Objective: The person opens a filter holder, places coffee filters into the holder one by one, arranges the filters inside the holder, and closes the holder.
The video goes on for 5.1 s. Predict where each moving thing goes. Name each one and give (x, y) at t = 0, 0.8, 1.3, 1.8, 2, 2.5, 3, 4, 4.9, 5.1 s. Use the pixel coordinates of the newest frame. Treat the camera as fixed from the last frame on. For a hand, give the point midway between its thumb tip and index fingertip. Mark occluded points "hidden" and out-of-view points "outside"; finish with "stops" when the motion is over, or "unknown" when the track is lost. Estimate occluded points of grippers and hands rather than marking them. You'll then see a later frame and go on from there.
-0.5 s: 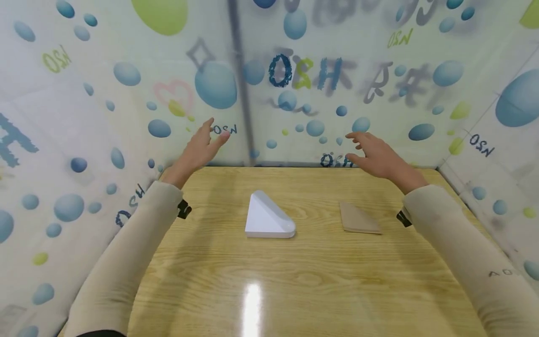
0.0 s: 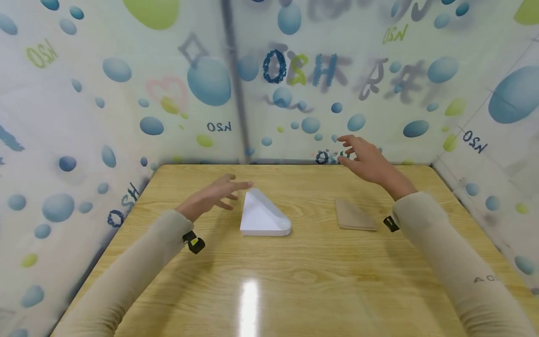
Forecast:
left hand: (238, 178) (251, 202) (253, 201) (254, 200) (253, 199) (255, 197) (257, 203) (259, 214) stops
right hand: (334, 149) (329, 158) (296, 189) (274, 212) (276, 206) (276, 200) (270, 201) (262, 212) (258, 209) (255, 208)

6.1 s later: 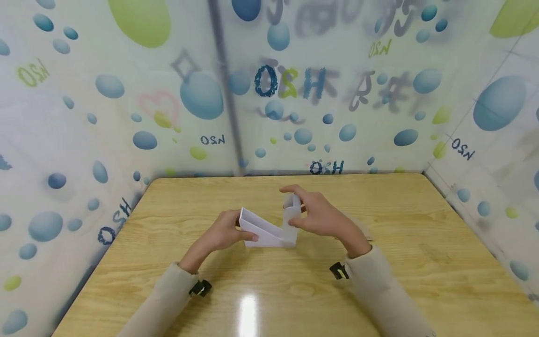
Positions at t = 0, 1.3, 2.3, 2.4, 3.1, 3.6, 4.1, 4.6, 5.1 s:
brown paper coffee filter: (362, 229) (362, 229) (362, 229) (362, 229) (345, 226) stops
right hand: (279, 205) (311, 219) (344, 200) (345, 205) (347, 220) stops

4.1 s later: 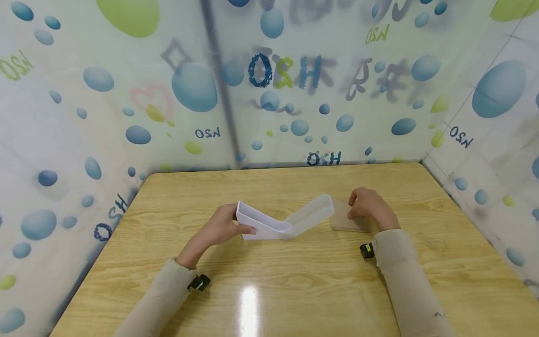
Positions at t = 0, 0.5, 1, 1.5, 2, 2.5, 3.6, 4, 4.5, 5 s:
brown paper coffee filter: (343, 217) (343, 216) (343, 217) (342, 217) (344, 214) (347, 199) (301, 175) (280, 185) (269, 192) (262, 200)
right hand: (346, 211) (345, 211) (345, 213) (345, 213) (347, 210) (349, 194) (311, 176) (287, 184) (274, 193) (267, 200)

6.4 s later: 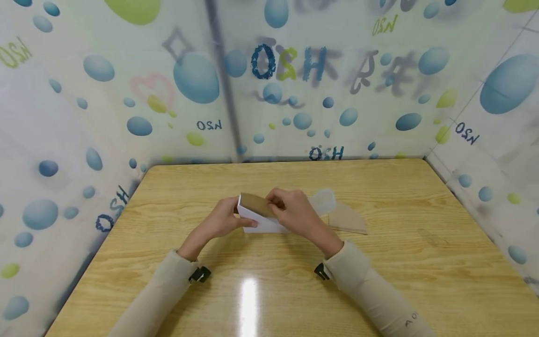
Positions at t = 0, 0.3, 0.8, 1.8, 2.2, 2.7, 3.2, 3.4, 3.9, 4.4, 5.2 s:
right hand: (261, 205) (259, 208) (259, 212) (260, 217) (258, 219) (253, 222) (252, 221) (252, 220) (256, 216) (257, 209) (274, 192)

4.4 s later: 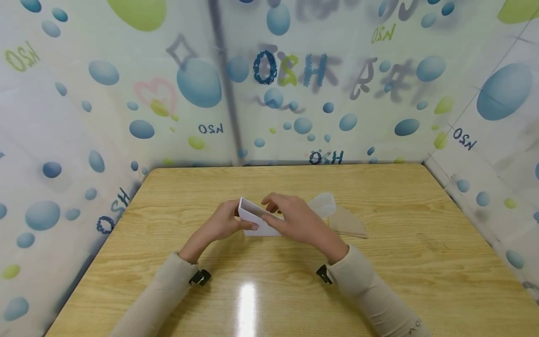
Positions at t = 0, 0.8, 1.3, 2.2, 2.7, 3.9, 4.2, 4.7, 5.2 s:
right hand: (257, 212) (274, 195) (297, 180) (326, 186) (333, 199) (344, 215) (344, 216) (343, 216) (347, 212)

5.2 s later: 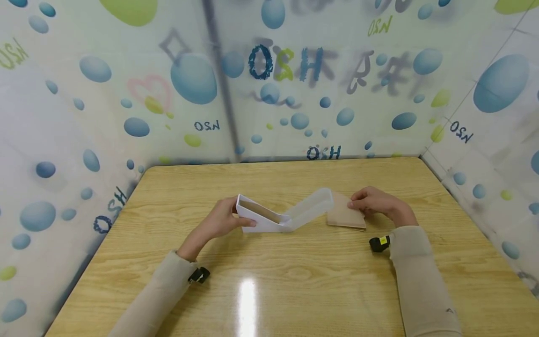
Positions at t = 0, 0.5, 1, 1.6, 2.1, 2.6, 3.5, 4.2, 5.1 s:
brown paper coffee filter: (344, 211) (345, 201) (344, 185) (345, 168) (342, 162) (338, 159) (328, 161) (321, 162) (302, 171)
right hand: (345, 207) (346, 199) (347, 183) (350, 169) (351, 163) (348, 161) (339, 164) (332, 164) (313, 172)

